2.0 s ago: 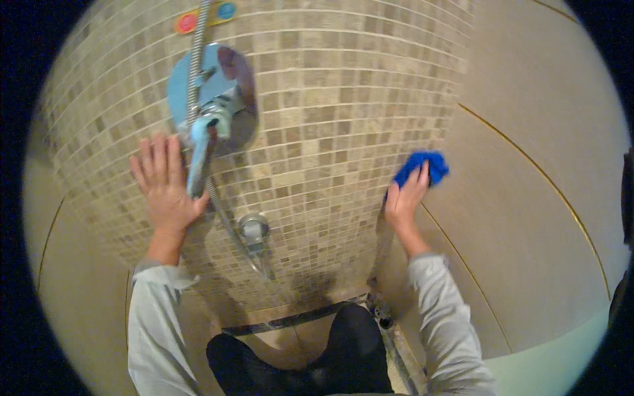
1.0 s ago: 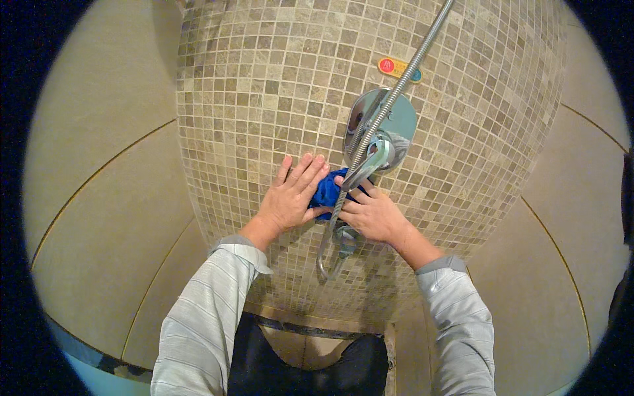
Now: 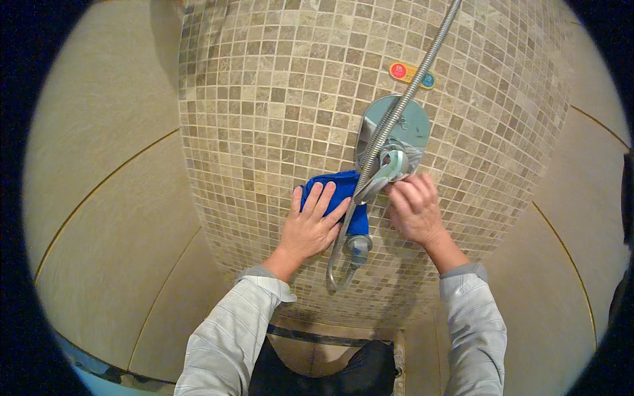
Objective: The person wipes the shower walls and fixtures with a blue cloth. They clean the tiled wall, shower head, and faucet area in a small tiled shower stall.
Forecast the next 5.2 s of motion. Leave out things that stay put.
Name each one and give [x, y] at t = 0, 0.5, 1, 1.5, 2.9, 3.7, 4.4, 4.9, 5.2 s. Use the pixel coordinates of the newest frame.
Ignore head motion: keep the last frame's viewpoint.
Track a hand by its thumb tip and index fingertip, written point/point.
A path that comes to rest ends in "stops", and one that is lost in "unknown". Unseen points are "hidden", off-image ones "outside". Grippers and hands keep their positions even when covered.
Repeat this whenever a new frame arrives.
blue cloth: [334, 198] [319, 104] [309, 155] [307, 158] [264, 177] [289, 221] [218, 211] [240, 110] [278, 185]
left hand: [338, 225]/[346, 201] [316, 112]/[312, 75] [335, 182]/[335, 151] [331, 179]/[331, 147] [281, 187]/[265, 156] [312, 232]/[301, 206] [226, 206]/[204, 192] [255, 109]/[233, 78] [303, 207]/[299, 171]

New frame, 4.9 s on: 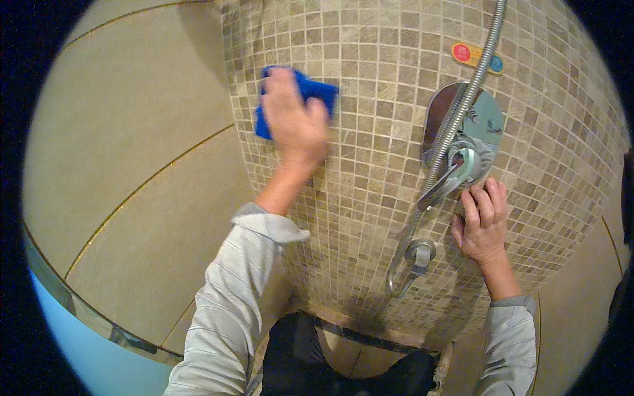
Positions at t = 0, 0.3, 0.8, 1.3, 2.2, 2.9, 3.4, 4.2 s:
blue cloth: [295, 103] [340, 181] [269, 187] [292, 234] [354, 251] [368, 249] [362, 261] [372, 267]
left hand: [311, 102]/[284, 71] [366, 205]/[363, 167] [280, 189]/[256, 167] [287, 223]/[271, 221] [372, 267]/[366, 241] [384, 264]/[383, 241] [376, 275]/[374, 254] [381, 264]/[385, 250]
right hand: [460, 215]/[465, 192] [463, 213]/[468, 192] [463, 214]/[469, 192] [464, 213]/[469, 191] [462, 215]/[466, 191] [454, 222]/[460, 194] [369, 308]/[370, 301] [363, 266]/[357, 266]

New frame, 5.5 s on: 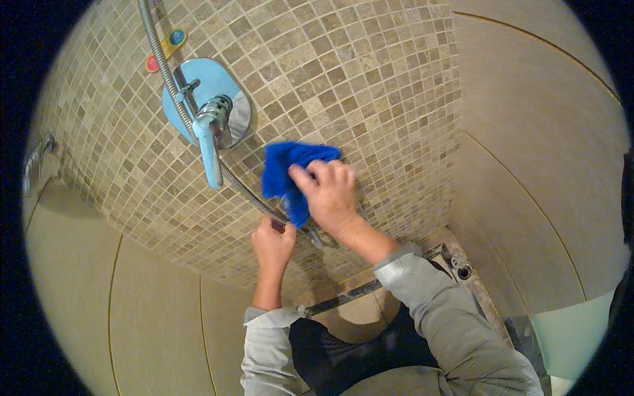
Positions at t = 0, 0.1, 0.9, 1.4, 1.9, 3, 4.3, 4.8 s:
blue cloth: [294, 175] [299, 186] [365, 206] [345, 195] [343, 162] [441, 97] [393, 189] [413, 205]
left hand: [287, 222]/[280, 224] [288, 222]/[281, 224] [296, 216]/[286, 212] [324, 190]/[318, 192] [316, 190]/[314, 190] [315, 191]/[315, 190] [312, 192]/[312, 192] [317, 187]/[319, 187]
right hand: [307, 187]/[295, 170] [314, 195]/[299, 183] [366, 208]/[366, 206] [346, 208]/[345, 198] [344, 179]/[346, 162] [432, 110]/[446, 90] [394, 200]/[401, 186] [409, 211]/[415, 203]

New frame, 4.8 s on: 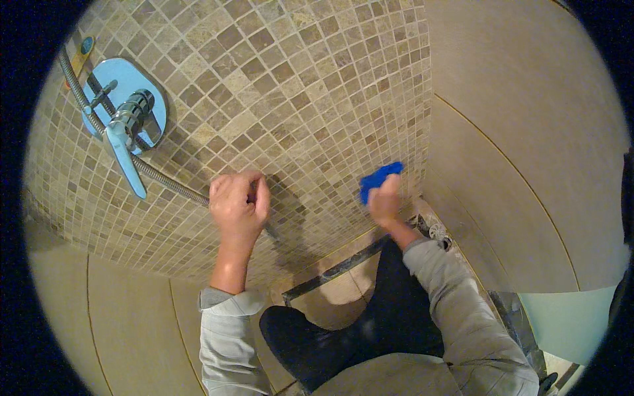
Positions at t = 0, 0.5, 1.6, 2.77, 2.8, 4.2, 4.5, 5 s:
blue cloth: [379, 180] [384, 168] [319, 192] [363, 182] [368, 173] [363, 153] [352, 203] [338, 194]
left hand: [259, 178]/[259, 178] [260, 180]/[258, 180] [253, 188]/[253, 187] [252, 183]/[252, 183] [252, 185]/[252, 185] [250, 183]/[249, 184] [252, 185]/[252, 185] [309, 215]/[311, 189]
right hand: [376, 187]/[382, 178] [379, 174]/[390, 164] [323, 190]/[331, 186] [356, 192]/[361, 181] [367, 182]/[374, 169] [361, 167]/[368, 155] [356, 211]/[357, 201] [337, 203]/[345, 193]

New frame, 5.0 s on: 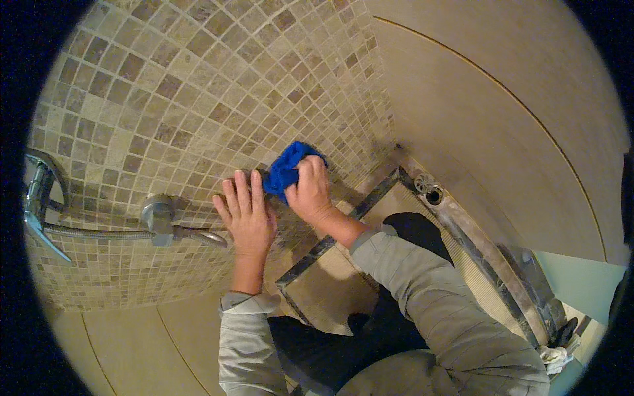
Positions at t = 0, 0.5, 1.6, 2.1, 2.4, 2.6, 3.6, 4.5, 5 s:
blue cloth: [291, 168] [390, 116] [363, 172] [348, 190] [338, 198] [366, 173] [321, 196] [312, 147] [332, 137]
left hand: [264, 200]/[254, 173] [287, 225]/[272, 190] [287, 245]/[254, 228] [287, 246]/[257, 226] [286, 246]/[258, 226] [288, 245]/[263, 228] stops
right hand: [293, 179]/[297, 165] [383, 126]/[392, 116] [360, 163]/[360, 163] [350, 206]/[352, 196] [340, 214]/[342, 200] [362, 168]/[363, 166] [320, 189]/[320, 185] [310, 156]/[316, 148] [322, 147]/[328, 140]

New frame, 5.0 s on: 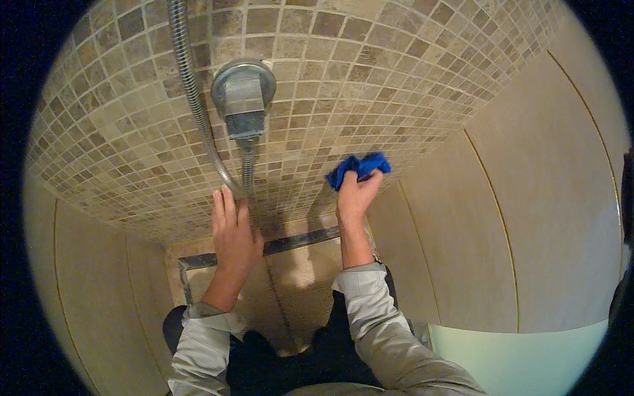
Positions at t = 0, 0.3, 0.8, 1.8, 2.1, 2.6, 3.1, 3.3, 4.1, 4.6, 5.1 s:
blue cloth: [359, 168] [291, 184] [265, 137] [364, 98] [423, 152] [426, 142] [386, 166] [365, 196] [250, 223] [269, 204] [277, 190]
left hand: [251, 232]/[241, 199] [249, 233]/[241, 201] [249, 234]/[239, 204] [256, 231]/[244, 206] [259, 232]/[250, 205] [254, 233]/[244, 209] [253, 235]/[246, 208] [259, 233]/[253, 207] [237, 233]/[234, 213] [239, 227]/[237, 210] [236, 227]/[236, 215]
right hand: [344, 170]/[353, 168] [289, 192]/[299, 178] [257, 161]/[258, 144] [366, 114]/[383, 93] [421, 153]/[433, 149] [424, 146]/[436, 137] [383, 168]/[394, 162] [364, 189]/[369, 185] [238, 239]/[241, 229] [269, 199]/[257, 199] [284, 186]/[272, 186]

